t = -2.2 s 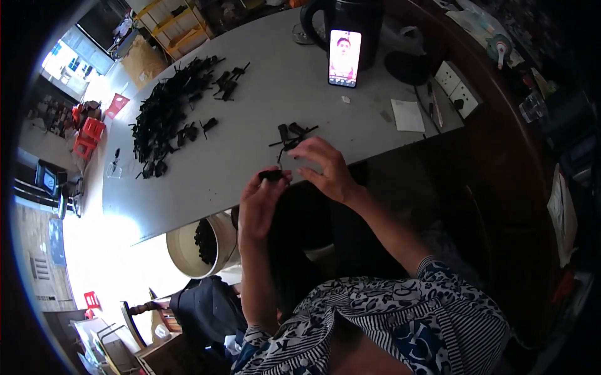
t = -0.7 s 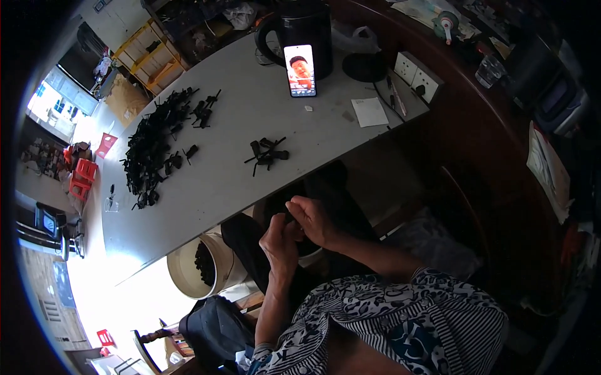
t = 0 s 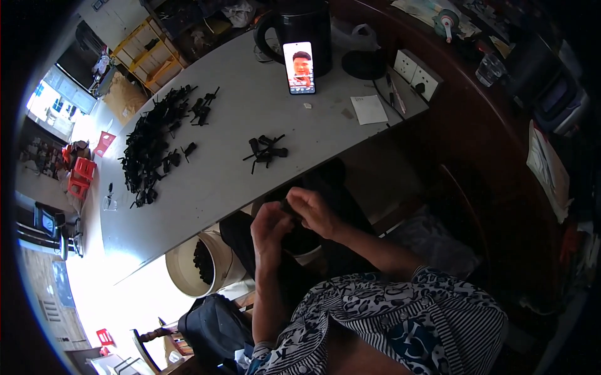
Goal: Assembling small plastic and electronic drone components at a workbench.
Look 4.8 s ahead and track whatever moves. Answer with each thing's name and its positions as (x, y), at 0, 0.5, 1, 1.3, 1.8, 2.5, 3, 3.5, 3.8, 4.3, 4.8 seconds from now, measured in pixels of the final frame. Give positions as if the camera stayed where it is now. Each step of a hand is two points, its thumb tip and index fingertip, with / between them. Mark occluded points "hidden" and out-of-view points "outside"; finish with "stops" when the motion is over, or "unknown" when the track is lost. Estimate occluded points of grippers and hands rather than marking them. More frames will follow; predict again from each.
small black plastic part with thin rod: (289, 210) (285, 213) (285, 223) (287, 223) (286, 221) (288, 217) (290, 216) hidden hidden hidden hidden
small black plastic part with thin rod: (280, 152) (280, 152) (280, 152) (280, 152) (280, 152) (280, 152) (280, 152) (278, 151) (278, 150) (275, 182) (286, 208)
left hand: (289, 218)/(284, 208) (286, 217)/(289, 216) (278, 216)/(280, 224) (280, 217)/(279, 223) (279, 216)/(277, 219) (279, 213)/(280, 216) (284, 208)/(282, 216) (288, 211)/(284, 206) (276, 206)/(279, 201) (282, 189)/(277, 177) (279, 206)/(277, 200)
right hand: (290, 197)/(293, 210) (292, 208)/(287, 201) (288, 230)/(291, 222) (290, 230)/(294, 223) (290, 226)/(293, 221) (291, 222)/(296, 215) (293, 221)/(299, 216) (277, 168)/(282, 157) (281, 155)/(283, 144) (282, 184)/(290, 180) (294, 196)/(296, 198)

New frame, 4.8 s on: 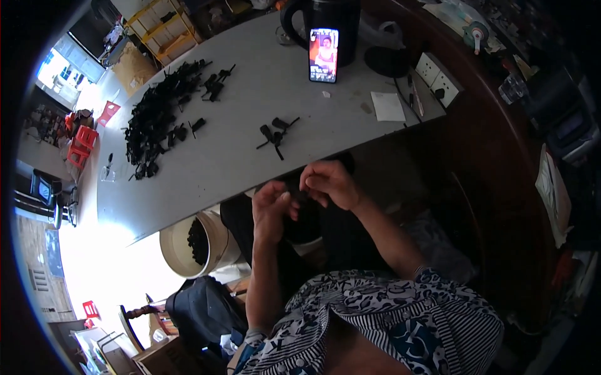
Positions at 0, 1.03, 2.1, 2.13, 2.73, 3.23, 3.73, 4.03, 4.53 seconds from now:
small black plastic part with thin rod: (266, 131) (266, 131) (266, 131) (266, 131) (266, 131) (256, 148) (267, 164) (274, 174) (283, 192)
small black plastic part with thin rod: (277, 138) (277, 138) (277, 138) (277, 138) (279, 134) (290, 135) (302, 137) (309, 138) (309, 138)
left hand: (288, 192)/(287, 185) (298, 199)/(298, 196) (286, 198)/(287, 205) (285, 197)/(286, 205) (285, 195)/(283, 189) (261, 150)/(258, 145) (264, 166)/(265, 161) (282, 179)/(278, 170) (284, 192)/(281, 184)
right hand: (306, 183)/(308, 185) (300, 176)/(303, 191) (291, 212)/(297, 205) (291, 212)/(298, 204) (277, 135)/(283, 129) (272, 143)/(274, 139) (274, 154)/(277, 154) (278, 168)/(286, 171) (285, 172)/(288, 185)

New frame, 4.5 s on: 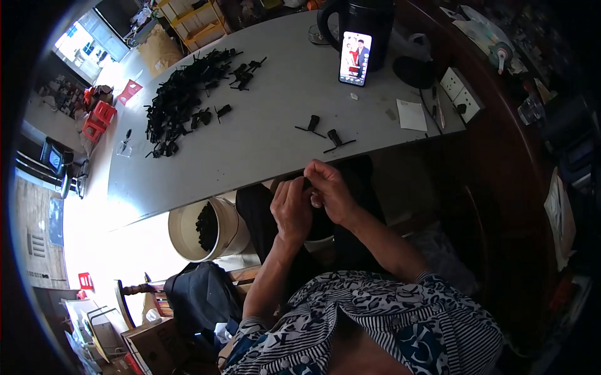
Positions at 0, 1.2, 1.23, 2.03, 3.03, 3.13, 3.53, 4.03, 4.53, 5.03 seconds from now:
small black plastic part with thin rod: (307, 185) (309, 203) (309, 204) hidden hidden hidden hidden hidden hidden hidden
small black plastic part with thin rod: (334, 138) (334, 138) (334, 138) (341, 139) (325, 193) (326, 192) (325, 189) (323, 189) (326, 182) (317, 190)
left hand: (306, 186)/(304, 178) (304, 204)/(304, 208) (304, 204)/(304, 209) (308, 195)/(310, 190) (320, 199)/(323, 191) (321, 197)/(323, 190) (320, 195)/(318, 186) (320, 192)/(318, 186) (327, 199)/(320, 184) (311, 193)/(313, 195)
right hand: (309, 167)/(311, 180) (308, 208)/(312, 200) (308, 209)/(313, 200) (356, 146)/(354, 141) (328, 203)/(330, 195) (330, 199)/(334, 194) (329, 181)/(331, 187) (326, 175)/(327, 187) (334, 169)/(328, 183) (318, 192)/(322, 187)

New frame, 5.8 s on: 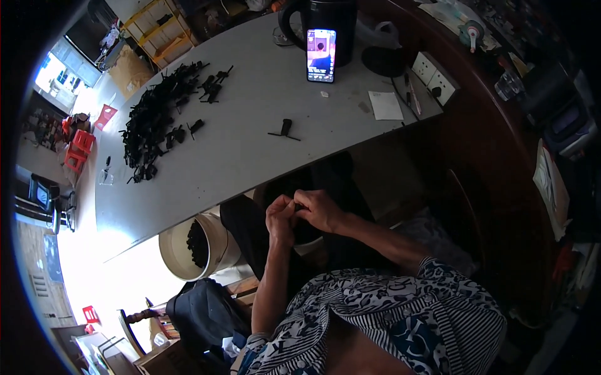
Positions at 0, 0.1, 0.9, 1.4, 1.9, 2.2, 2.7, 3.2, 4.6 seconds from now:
small black plastic part with thin rod: (286, 127) (286, 127) (295, 187) (301, 200) (297, 195) (296, 197) (300, 192) (295, 206) hidden
left hand: (291, 198)/(294, 207) (289, 198)/(292, 207) (282, 189)/(289, 186) (295, 203)/(296, 198) (296, 199)/(295, 194) (293, 198)/(292, 194) (302, 202)/(296, 196) (289, 208)/(290, 212) (258, 195)/(263, 197)
right hand: (296, 215)/(301, 206) (295, 213)/(299, 203) (305, 190)/(306, 187) (306, 200)/(309, 194) (297, 187)/(303, 195) (295, 181)/(297, 193) (303, 177)/(299, 192) (297, 210)/(298, 201) (304, 211)/(298, 199)

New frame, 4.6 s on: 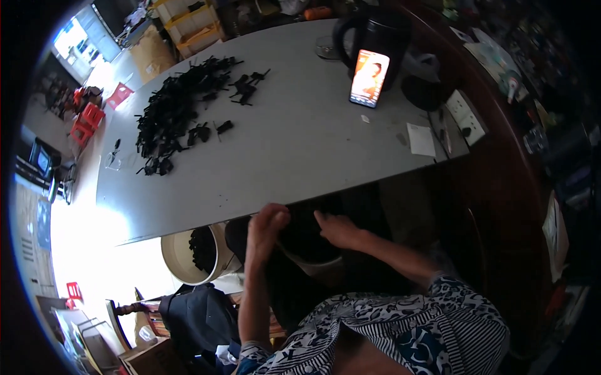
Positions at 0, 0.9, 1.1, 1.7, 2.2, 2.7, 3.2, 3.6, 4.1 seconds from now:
bunch of black plastic parts: (242, 88) (221, 89) (227, 95) (275, 132) (292, 145) (286, 144) stops
small black plastic part with thin rod: hidden hidden hidden hidden hidden hidden (325, 155) (310, 154) (335, 197)
left hand: (282, 214)/(287, 216) (211, 94)/(206, 82) (222, 106)/(216, 95) (273, 146)/(267, 129) (267, 146)/(271, 137) (262, 168)/(259, 156) (317, 164)/(318, 143) (315, 162)/(310, 149) (330, 185)/(327, 191)
right hand: (322, 233)/(317, 220) (224, 95)/(222, 81) (238, 105)/(233, 91) (289, 149)/(286, 129) (333, 154)/(331, 130) (337, 167)/(344, 145) (332, 163)/(332, 145) (349, 145)/(349, 141) (341, 204)/(344, 194)

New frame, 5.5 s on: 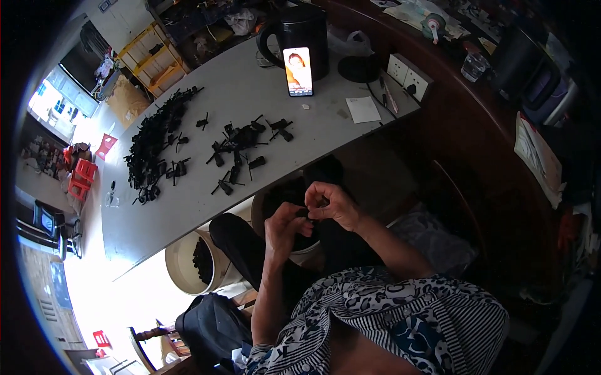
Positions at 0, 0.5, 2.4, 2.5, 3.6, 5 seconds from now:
small black plastic part with thin rod: (303, 213) (297, 211) (292, 220) (292, 220) (304, 210) (292, 209)
left hand: (303, 218)/(305, 212) (294, 216)/(294, 211) (288, 217)/(289, 223) (288, 216)/(289, 222) (297, 211)/(306, 210) (294, 215)/(296, 207)
right hand: (308, 212)/(312, 208) (299, 202)/(299, 210) (291, 229)/(296, 218) (292, 229)/(295, 219) (306, 188)/(298, 196) (295, 206)/(302, 206)

